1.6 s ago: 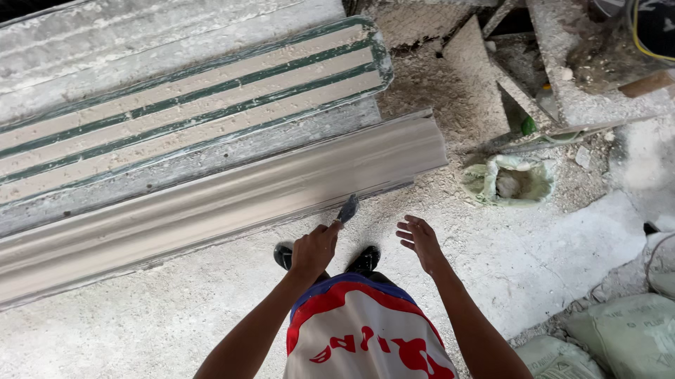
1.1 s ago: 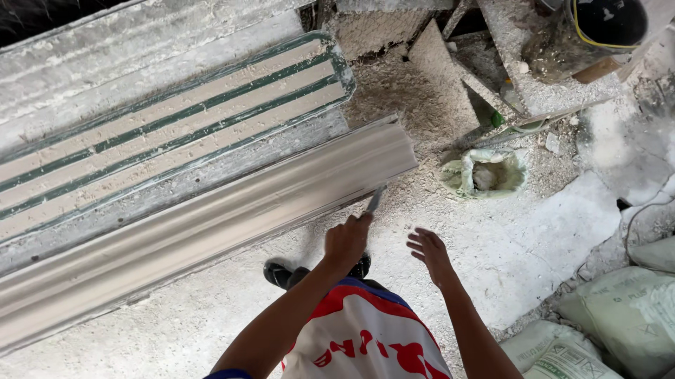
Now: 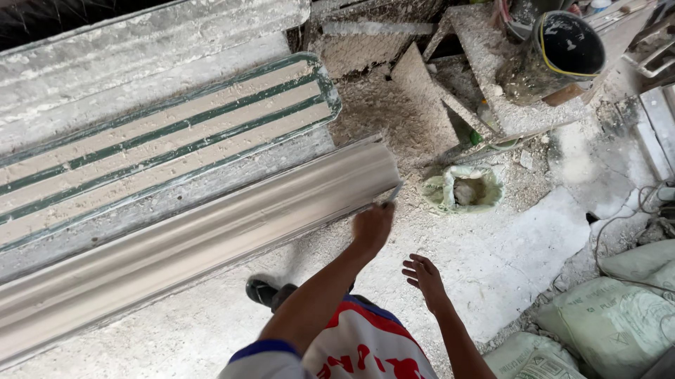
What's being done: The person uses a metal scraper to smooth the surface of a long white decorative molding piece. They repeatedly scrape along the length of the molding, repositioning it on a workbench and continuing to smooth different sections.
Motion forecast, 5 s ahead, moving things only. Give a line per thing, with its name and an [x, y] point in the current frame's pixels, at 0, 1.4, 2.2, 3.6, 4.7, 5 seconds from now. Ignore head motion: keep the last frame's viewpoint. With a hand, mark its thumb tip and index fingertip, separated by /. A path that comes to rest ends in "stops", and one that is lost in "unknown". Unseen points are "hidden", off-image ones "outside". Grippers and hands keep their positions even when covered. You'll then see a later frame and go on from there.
metal scraper with dark handle: [388, 197] outside outside outside outside outside
left hand: [389, 213]/[388, 206] outside outside outside outside outside
right hand: [415, 262]/[410, 256] [148, 326]/[162, 320] outside outside outside outside

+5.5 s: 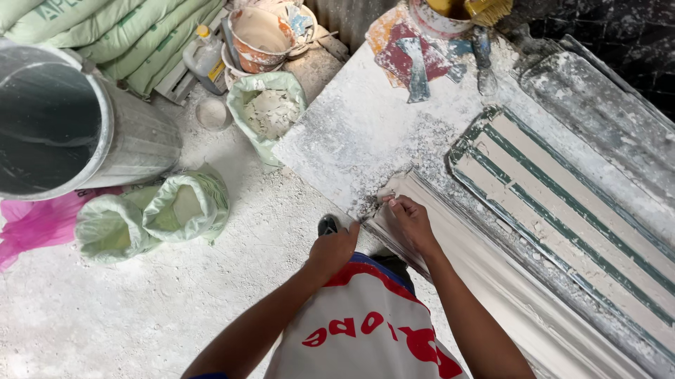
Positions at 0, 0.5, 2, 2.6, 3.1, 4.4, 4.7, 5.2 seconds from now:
metal scraper with dark handle: [360, 222] [371, 220] [373, 216] [364, 218] [370, 217] stops
left hand: [350, 239]/[353, 225] [358, 244]/[360, 225] [366, 236]/[366, 226] [356, 236]/[359, 222] [354, 234]/[360, 221] [353, 232]/[354, 221] [348, 227]/[356, 214] [351, 222]/[354, 215]
right hand: [392, 202]/[383, 201] [388, 204]/[388, 202] [396, 211]/[388, 191] [386, 217]/[389, 190] [386, 219]/[389, 190] [392, 211]/[389, 202] [394, 209]/[386, 210] [394, 212]/[399, 216]

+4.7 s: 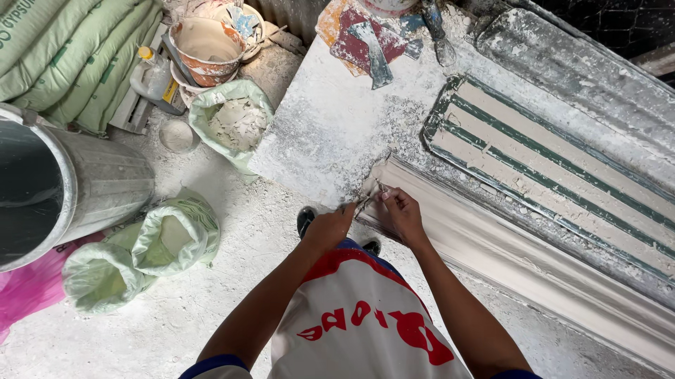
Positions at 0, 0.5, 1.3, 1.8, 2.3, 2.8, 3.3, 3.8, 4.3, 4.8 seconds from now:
metal scraper with dark handle: [360, 204] [363, 204] [354, 204] [354, 204] [353, 205] [361, 201] [364, 201] [343, 204] [321, 208] [312, 214]
left hand: [345, 220]/[350, 206] [347, 215]/[348, 208] [341, 210]/[343, 203] [340, 213]/[341, 205] [343, 216]/[343, 211] [353, 216]/[354, 209] [353, 218]/[354, 208] [357, 211]/[357, 202] [323, 220]/[317, 211] [313, 225]/[306, 221]
right hand: [385, 194]/[378, 196] [385, 196]/[391, 198] [385, 192]/[384, 183] [388, 195]/[387, 185] [389, 195]/[388, 186] [385, 194]/[386, 184] [390, 194]/[396, 173] [387, 194]/[392, 165] [359, 223]/[357, 208] [358, 213]/[363, 206]

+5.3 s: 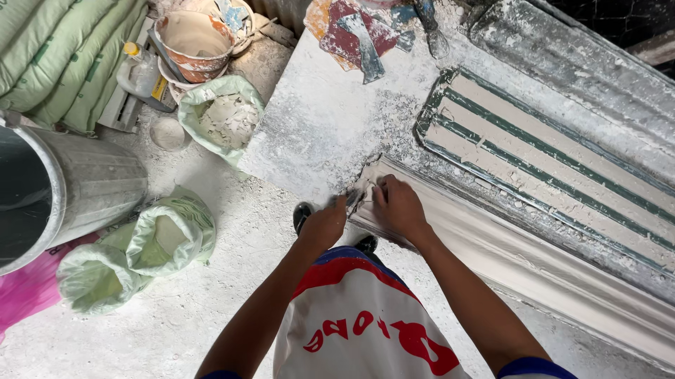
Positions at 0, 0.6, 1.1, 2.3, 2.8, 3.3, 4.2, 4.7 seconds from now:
left hand: [339, 217]/[339, 203] [355, 211]/[355, 204] [352, 214]/[352, 202] [344, 210]/[342, 204] [365, 214]/[362, 205] [361, 219]/[353, 206] [371, 218]/[363, 203] [341, 209]/[336, 197]

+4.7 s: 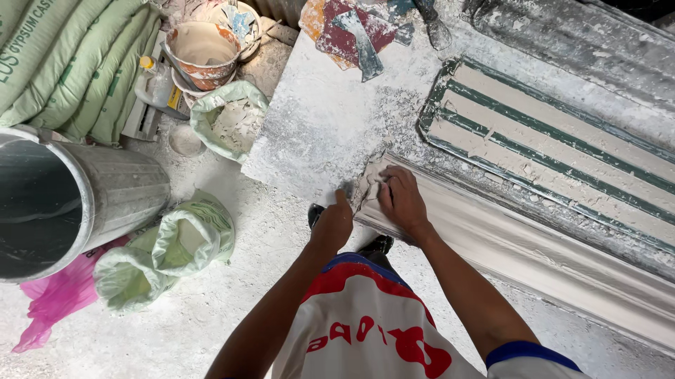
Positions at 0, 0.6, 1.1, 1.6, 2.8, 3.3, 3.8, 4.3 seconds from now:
metal scraper with dark handle: [346, 193] [361, 193] [365, 205] hidden hidden hidden hidden hidden
left hand: [346, 211]/[341, 199] [347, 209]/[349, 196] [369, 218]/[362, 211] [361, 204]/[360, 195] [373, 189]/[372, 183] [369, 182]/[367, 181] [386, 187]/[378, 179] [392, 170]/[386, 168]

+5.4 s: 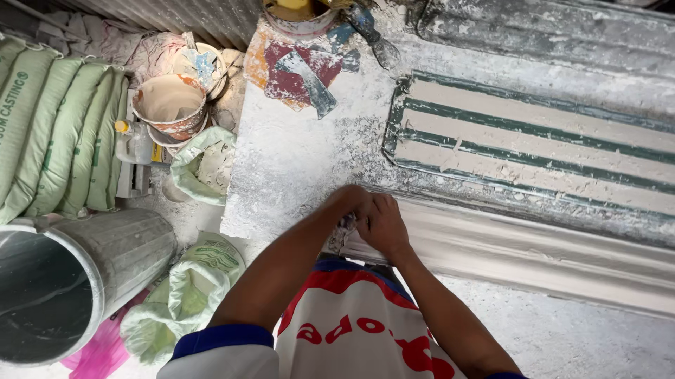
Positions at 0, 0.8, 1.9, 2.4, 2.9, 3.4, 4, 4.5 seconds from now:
metal scraper with dark handle: hidden [335, 191] [426, 210] [415, 206] [404, 208] [450, 216] [419, 199] [456, 212]
left hand: [371, 198]/[365, 194] [338, 215]/[330, 200] [420, 224]/[405, 202] [397, 218]/[398, 199] [389, 213]/[393, 201] [444, 232]/[435, 213] [391, 212]/[398, 196] [427, 208]/[440, 203]
right hand: [361, 216]/[364, 200] [364, 213]/[367, 209] [451, 235]/[441, 207] [436, 221]/[419, 200] [424, 225]/[409, 204] [464, 233]/[462, 213] [492, 251]/[524, 235] [492, 254]/[532, 240]

